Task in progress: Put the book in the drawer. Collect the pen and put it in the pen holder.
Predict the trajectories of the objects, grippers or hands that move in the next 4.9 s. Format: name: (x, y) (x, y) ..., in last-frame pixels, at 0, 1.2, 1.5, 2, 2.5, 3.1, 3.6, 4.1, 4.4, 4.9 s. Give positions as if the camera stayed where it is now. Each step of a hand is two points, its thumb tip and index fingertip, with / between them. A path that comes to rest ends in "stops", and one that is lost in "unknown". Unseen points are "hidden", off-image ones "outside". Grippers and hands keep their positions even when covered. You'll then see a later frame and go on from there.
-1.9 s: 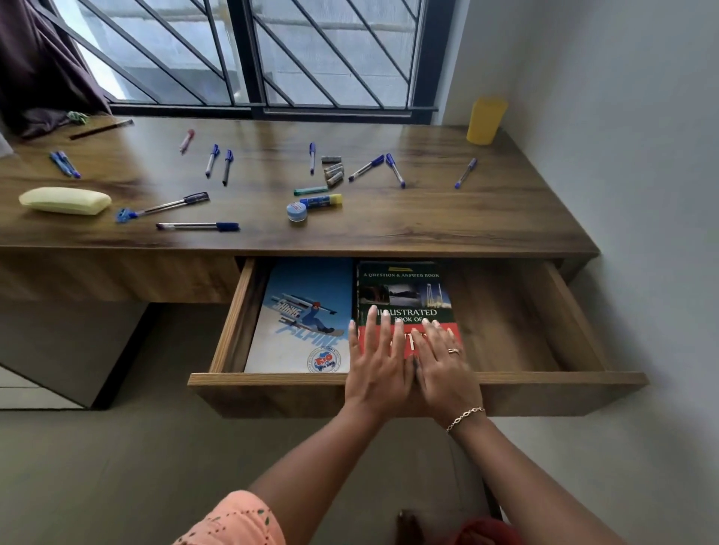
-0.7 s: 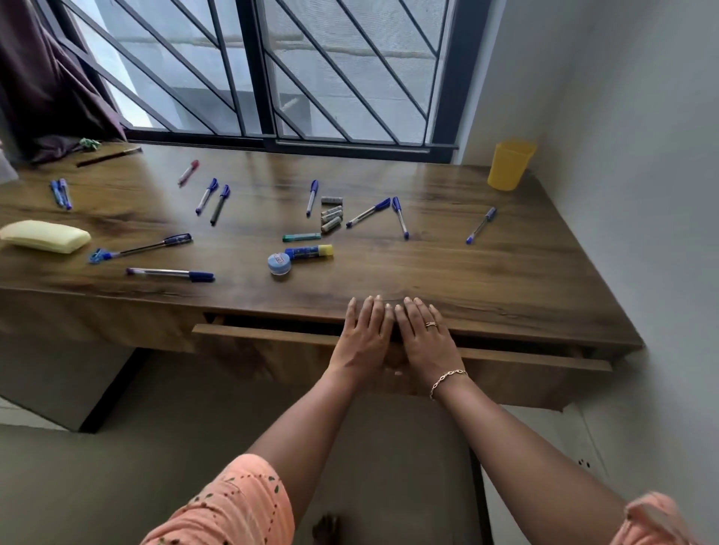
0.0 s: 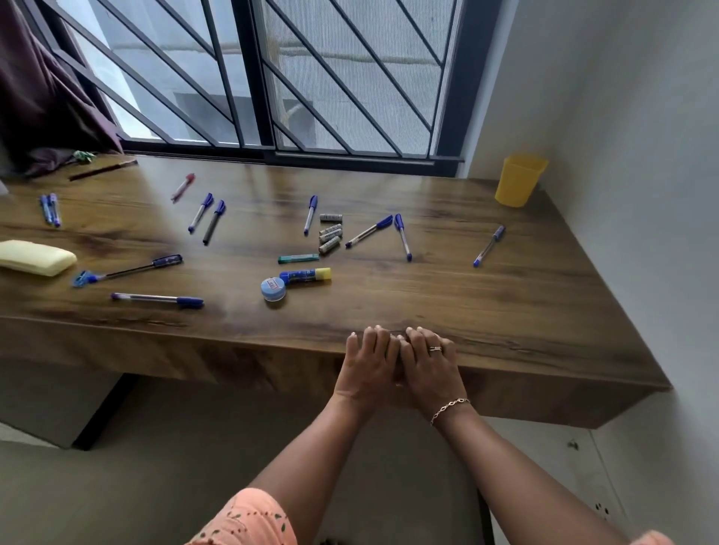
blue capped pen: (489, 246) (489, 246) (488, 254) (487, 235) (400, 234) (402, 224) (341, 194) (305, 198) (285, 196) (273, 203)
blue capped pen: (403, 237) (403, 237) (403, 237) (403, 264) (394, 239) hidden hidden hidden hidden hidden
blue capped pen: (370, 231) (370, 231) (370, 231) (370, 231) (382, 214) (387, 216) hidden hidden hidden hidden
dark pen with blue cap: (213, 222) (213, 222) (213, 222) (213, 222) (213, 222) (213, 222) (213, 222) (217, 200) (221, 209) (262, 207)
blue capped pen: (201, 212) (201, 212) (201, 212) (201, 212) (201, 212) (201, 212) (201, 212) (201, 212) (201, 202) (204, 194)
left hand: (397, 351)/(388, 346) (437, 248)/(422, 221) (437, 237)/(427, 215) (412, 217)/(407, 204) (378, 218)/(373, 215) (381, 211)/(384, 212) (293, 202)/(298, 205) (223, 206)/(221, 209) (210, 210)/(211, 214) (212, 195)/(207, 199)
right hand: (399, 359)/(400, 336) (465, 243)/(475, 236) (487, 235)/(497, 240) (476, 215)/(477, 228) (398, 227)/(411, 229) (381, 204)/(389, 212) (318, 195)/(324, 190) (302, 199)/(305, 200) (265, 191)/(266, 189) (251, 189)/(251, 193)

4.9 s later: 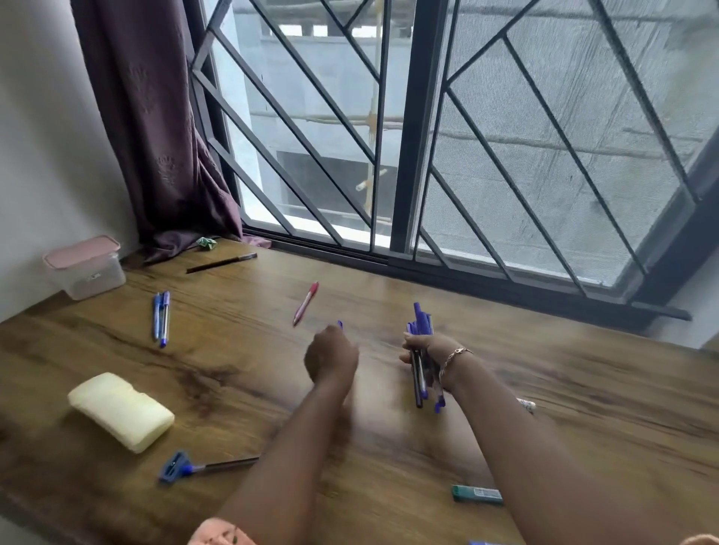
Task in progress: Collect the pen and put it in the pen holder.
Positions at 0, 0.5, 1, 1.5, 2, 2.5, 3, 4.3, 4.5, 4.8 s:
yellow pen holder: outside outside outside outside outside outside (697, 418) (634, 451) (621, 447) (621, 447)
blue capped pen: (424, 355) (425, 358) (609, 364) outside outside outside outside outside stops
blue capped pen: (339, 331) (386, 337) hidden hidden hidden hidden hidden hidden hidden hidden
left hand: (351, 337)/(341, 338) (385, 350)/(380, 353) (534, 348)/(510, 341) (692, 378)/(663, 371) outside outside outside/(714, 412) outside/(632, 387) (708, 445)/(625, 378) (686, 454)/(579, 362)
right hand: (402, 337)/(405, 346) (402, 338)/(398, 343) (558, 359)/(568, 344) (675, 413)/(684, 411) outside outside outside (705, 378)/(699, 359) outside/(705, 340) (649, 379)/(647, 319)

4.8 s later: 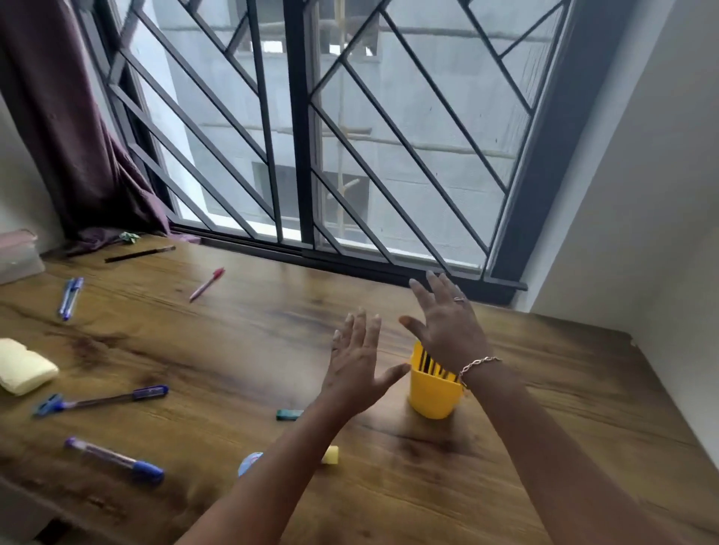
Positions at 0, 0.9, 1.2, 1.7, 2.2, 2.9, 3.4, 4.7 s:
pen with dark blue cap: (115, 398) (115, 398) (123, 397) (141, 418) (139, 349) (38, 269) (61, 274) (98, 243)
thick clear pen with blue cap: (115, 458) (115, 458) (115, 458) (127, 465) (142, 342) hidden hidden hidden
red pen: (207, 284) (207, 284) (207, 284) (207, 284) (207, 284) (213, 273) (117, 265) (129, 263)
light blue pen: (65, 297) (65, 297) (65, 297) (65, 297) (65, 297) (65, 297) (88, 310) (120, 250)
white and blue pen: (74, 298) (74, 298) (74, 298) (74, 298) (74, 298) (74, 298) (74, 298) (117, 270)
left hand: (414, 362)/(376, 309) (119, 387)/(125, 367) (125, 389)/(129, 380) (134, 456)/(145, 419) (135, 352)/(143, 342) (54, 275)/(53, 274) (79, 283)/(70, 288) (110, 249)/(111, 248)
right hand: (400, 312)/(412, 271) (126, 373)/(151, 335) (109, 416)/(122, 382) (218, 373)/(201, 368) (206, 309)/(200, 306) (210, 273)/(224, 276) (105, 282)/(104, 280) (112, 271)/(112, 265)

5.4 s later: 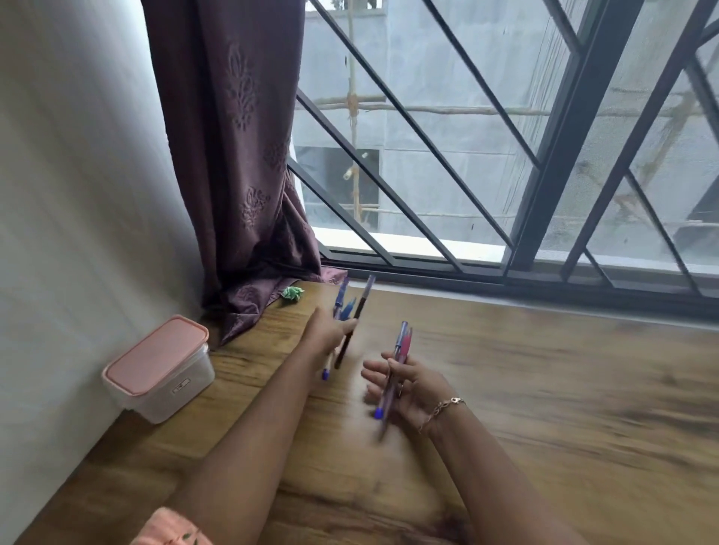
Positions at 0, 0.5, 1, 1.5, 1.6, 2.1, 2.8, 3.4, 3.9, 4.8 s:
pen with dark blue cap: (336, 317) (421, 342) (511, 392) (510, 423) (518, 425) (517, 442) (526, 443) outside outside outside
red pen: (400, 362) (474, 348) hidden hidden hidden hidden hidden hidden hidden hidden
light blue pen: (345, 315) (437, 341) hidden hidden hidden hidden hidden hidden hidden hidden
white and blue pen: (392, 370) (466, 348) hidden hidden hidden hidden hidden hidden hidden hidden
black pen: (355, 320) (458, 329) hidden hidden hidden hidden hidden hidden hidden hidden
left hand: (355, 320)/(352, 322) (450, 348)/(456, 344) (566, 430)/(527, 376) (525, 424)/(531, 394) (533, 427)/(531, 394) (597, 453)/(545, 368) (604, 506)/(545, 408) outside outside outside
right hand: (383, 366)/(378, 357) (451, 358)/(439, 339) (508, 424)/(495, 384) (505, 450)/(501, 418) (504, 448)/(504, 412) (507, 483)/(514, 456) (505, 460)/(508, 466) outside outside outside

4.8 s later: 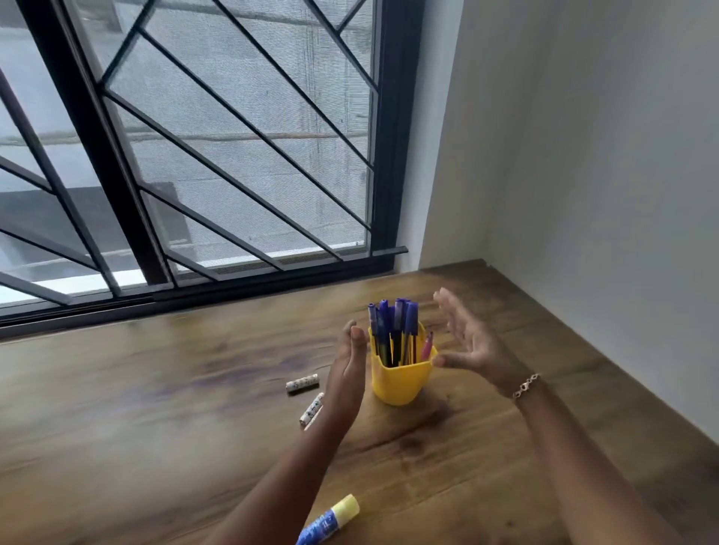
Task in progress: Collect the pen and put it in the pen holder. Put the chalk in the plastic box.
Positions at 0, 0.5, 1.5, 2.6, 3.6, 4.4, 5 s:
yellow pen holder: (401, 371) (405, 374) (576, 337) (594, 334) (630, 332) hidden hidden
left hand: (356, 329)/(363, 315) (384, 330)/(402, 332) (604, 360)/(558, 299) (597, 346)/(556, 294) (562, 351)/(491, 305) (323, 430)/(276, 409) outside/(40, 532)
right hand: (425, 366)/(431, 294) (409, 386)/(425, 320) (593, 346)/(595, 309) (601, 359)/(615, 329) (544, 338)/(555, 300) (351, 411)/(368, 371) (198, 496)/(236, 436)

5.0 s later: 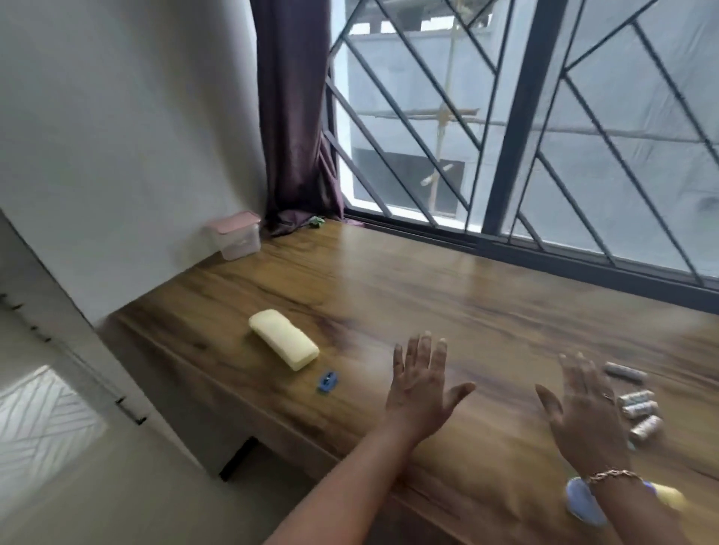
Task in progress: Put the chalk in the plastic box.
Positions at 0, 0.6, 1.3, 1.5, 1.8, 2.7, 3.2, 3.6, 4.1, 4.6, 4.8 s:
clear plastic box: (237, 242) (237, 242) (237, 242) (237, 242) (237, 242) (243, 241) (244, 245) (287, 248) (388, 289) (417, 312) (402, 304)
pink box lid: (234, 222) (234, 222) (234, 222) (234, 222) (234, 222) (238, 223) (239, 225) (289, 226) (389, 270) (429, 282) (459, 328)
left hand: (479, 379)/(442, 342) (409, 342)/(381, 311) (321, 303)/(314, 284) (298, 308)/(295, 289) (260, 278)/(253, 263) (245, 239)/(215, 215) (247, 241)/(219, 226) (290, 246)/(271, 217) (390, 297)/(380, 251) (414, 320)/(406, 266) (404, 313)/(392, 262)
right hand: (541, 386)/(563, 370) (463, 351)/(477, 325) (396, 349)/(417, 326) (374, 348)/(398, 327) (351, 347)/(376, 327) (337, 325)/(368, 341) (334, 321)/(370, 323) (338, 293)/(360, 258) (406, 320)/(401, 279) (457, 289)/(455, 286) (488, 323)/(483, 319)

